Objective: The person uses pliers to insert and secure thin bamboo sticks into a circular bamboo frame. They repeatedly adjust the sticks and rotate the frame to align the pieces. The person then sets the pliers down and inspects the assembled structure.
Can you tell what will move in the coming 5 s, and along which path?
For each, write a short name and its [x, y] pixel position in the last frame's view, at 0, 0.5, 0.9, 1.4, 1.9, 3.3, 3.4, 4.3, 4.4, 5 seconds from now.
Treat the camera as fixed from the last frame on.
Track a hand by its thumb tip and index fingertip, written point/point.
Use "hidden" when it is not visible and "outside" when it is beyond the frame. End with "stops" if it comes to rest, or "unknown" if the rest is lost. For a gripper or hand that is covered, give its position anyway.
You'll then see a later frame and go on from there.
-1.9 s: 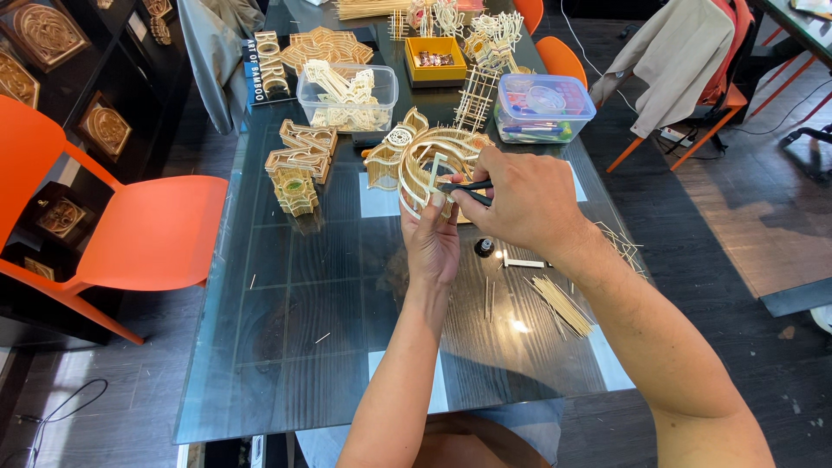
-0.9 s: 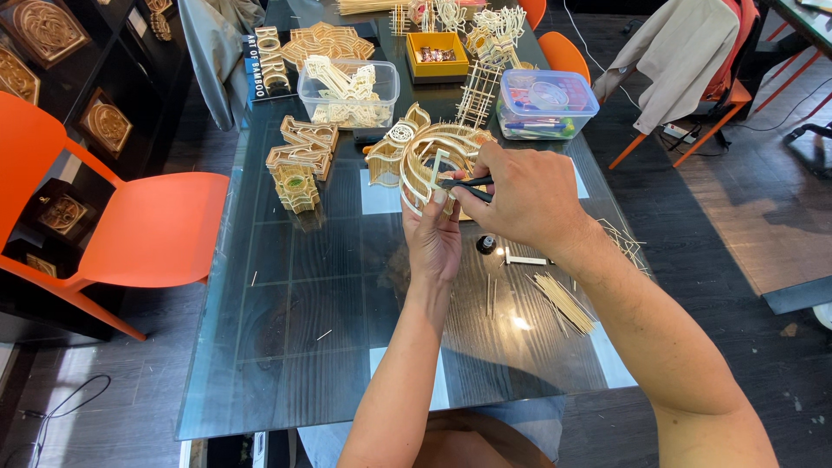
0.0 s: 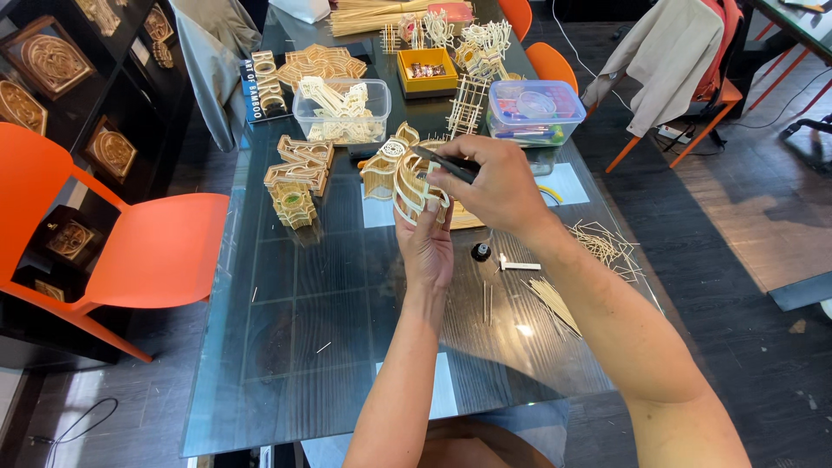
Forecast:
black-handled pliers: [446, 162] [452, 155] [454, 152] [459, 156] [453, 164] [466, 158] [472, 152] [446, 162] [448, 160] [440, 165]
left hand: [435, 198]/[404, 179] [404, 202]/[410, 177] [433, 205]/[414, 180] [441, 200]/[421, 183] [443, 200]/[418, 179] [430, 198]/[409, 181] [428, 198]/[408, 180] [429, 197]/[416, 183] [430, 198]/[418, 183] [437, 196]/[425, 180]
right hand: [433, 177]/[433, 154] [441, 165]/[440, 149] [441, 161]/[443, 146] [446, 167]/[447, 150] [443, 171]/[442, 156] [442, 165]/[454, 147] [453, 159]/[467, 149] [439, 170]/[436, 154] stops

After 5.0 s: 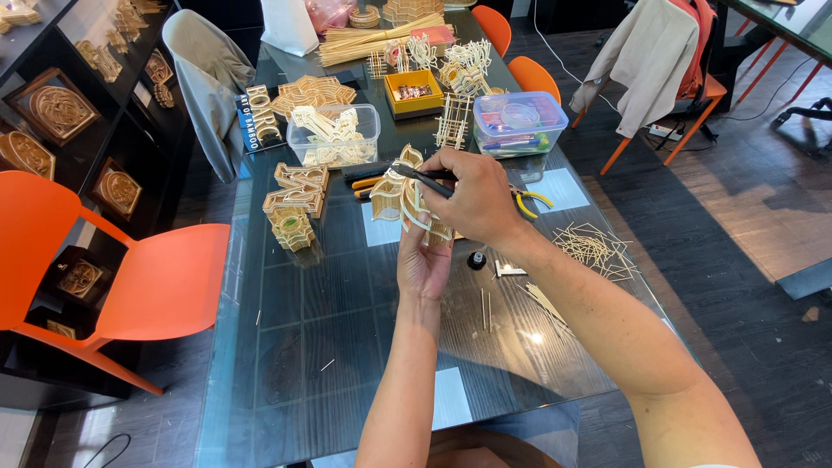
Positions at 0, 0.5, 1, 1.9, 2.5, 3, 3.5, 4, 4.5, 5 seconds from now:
black-handled pliers: [424, 179] [427, 177] [424, 179] [427, 179] [430, 185] [464, 194] [454, 215] [451, 218] [451, 221] [453, 214]
right hand: [424, 187]/[420, 173] [428, 187]/[425, 173] [425, 189]/[423, 175] [424, 187]/[419, 174] [422, 190]/[420, 178] [454, 199]/[471, 185] [450, 222]/[467, 207] [444, 223]/[464, 209] [444, 226]/[462, 213] [449, 219]/[470, 207]

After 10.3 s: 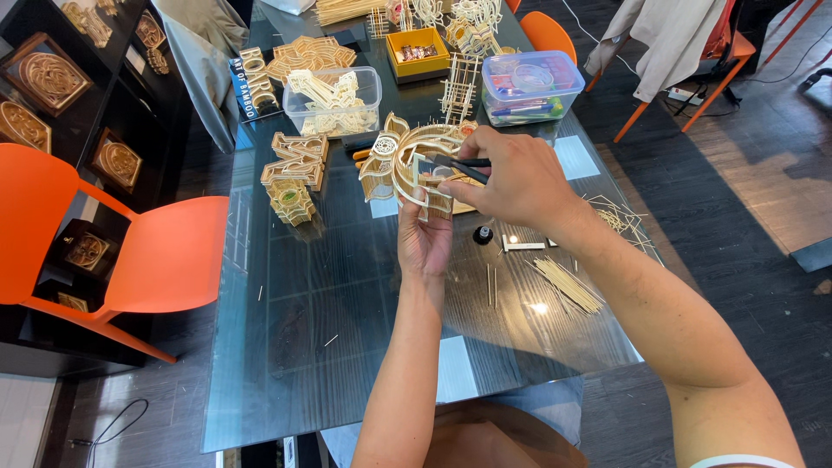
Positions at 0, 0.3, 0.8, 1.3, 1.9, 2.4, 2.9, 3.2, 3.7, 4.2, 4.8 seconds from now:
black-handled pliers: [460, 165] [443, 148] [443, 141] [444, 143] [433, 153] [476, 178] [466, 189] [463, 186] [457, 188] stops
right hand: [450, 185]/[466, 157] [426, 161]/[425, 142] [437, 151]/[436, 138] [434, 151]/[434, 140] [420, 166]/[426, 141] [466, 186]/[482, 172] [463, 196]/[479, 181] [455, 195]/[478, 178] [453, 196]/[473, 179] stops

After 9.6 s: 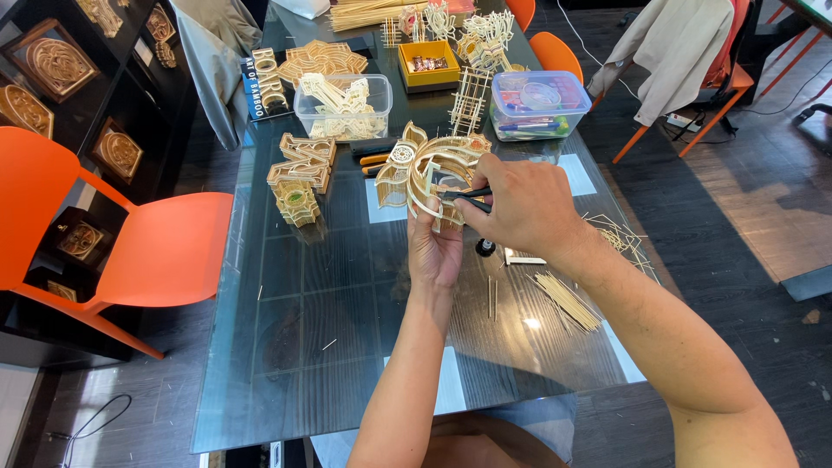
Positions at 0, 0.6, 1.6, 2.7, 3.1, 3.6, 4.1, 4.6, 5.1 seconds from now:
black-handled pliers: [467, 196] [466, 196] [454, 155] [445, 159] [467, 153] [471, 198] [462, 198] stops
right hand: [463, 203]/[483, 189] [460, 204]/[481, 190] [443, 169]/[439, 150] [436, 166]/[434, 151] [445, 159]/[463, 145] [464, 204]/[485, 192] [459, 206]/[477, 190] stops

